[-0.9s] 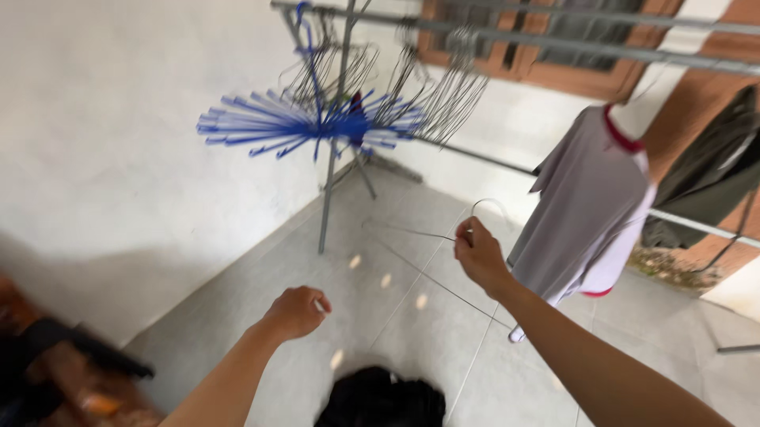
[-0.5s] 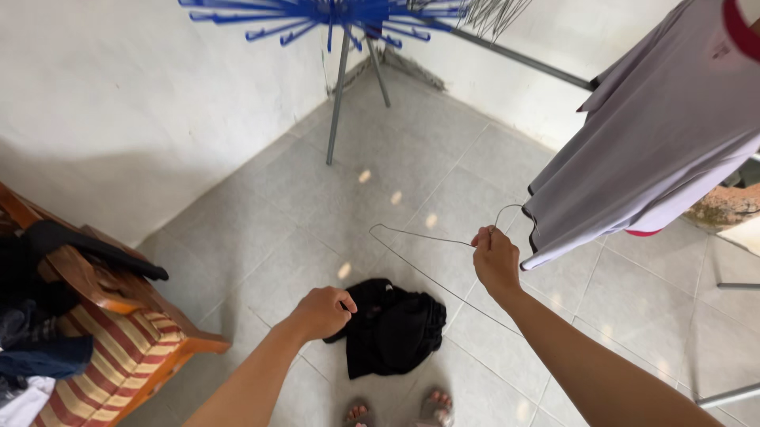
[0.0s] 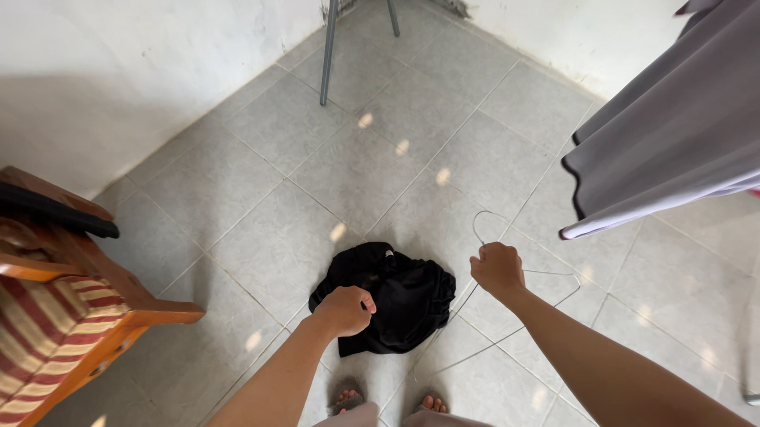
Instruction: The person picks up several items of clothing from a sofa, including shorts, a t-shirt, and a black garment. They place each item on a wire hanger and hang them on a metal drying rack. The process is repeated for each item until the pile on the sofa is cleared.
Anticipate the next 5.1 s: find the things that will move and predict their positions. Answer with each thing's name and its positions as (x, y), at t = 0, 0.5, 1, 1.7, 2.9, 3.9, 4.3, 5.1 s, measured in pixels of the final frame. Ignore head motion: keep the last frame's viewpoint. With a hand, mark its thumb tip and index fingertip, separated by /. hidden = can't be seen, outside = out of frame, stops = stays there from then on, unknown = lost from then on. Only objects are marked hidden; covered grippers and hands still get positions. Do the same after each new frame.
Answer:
wire hanger: (499, 302) (451, 283) (427, 295) (491, 194) outside outside outside hidden
left hand: (357, 317)/(371, 314) (370, 288)/(378, 286) (376, 282)/(382, 277) (359, 205)/(354, 198) outside unknown
right hand: (474, 259)/(487, 271) (432, 259)/(429, 251) (418, 278)/(416, 272) (464, 158)/(480, 146) outside outside/(583, 1) outside unknown

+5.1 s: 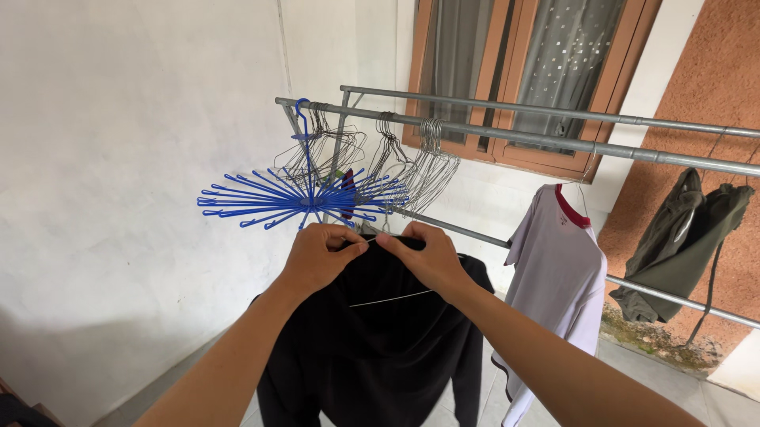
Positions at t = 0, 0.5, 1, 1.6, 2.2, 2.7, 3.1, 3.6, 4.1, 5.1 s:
wire hanger: (392, 263) (423, 256) (456, 249) (579, 272) outside outside outside outside hidden hidden
black long-sleeved shirt: (374, 344) (406, 349) (429, 349) (549, 368) (734, 413) outside outside outside outside hidden
left hand: (363, 250)/(362, 249) (338, 261)/(344, 250) (353, 264)/(354, 249) (481, 314)/(472, 300) (683, 371)/(687, 375) outside outside outside (515, 363)/(521, 367) outside
right hand: (381, 246)/(405, 253) (412, 209)/(430, 234) (443, 207)/(459, 233) (576, 224)/(585, 254) outside outside outside outside (521, 343)/(521, 318) outside

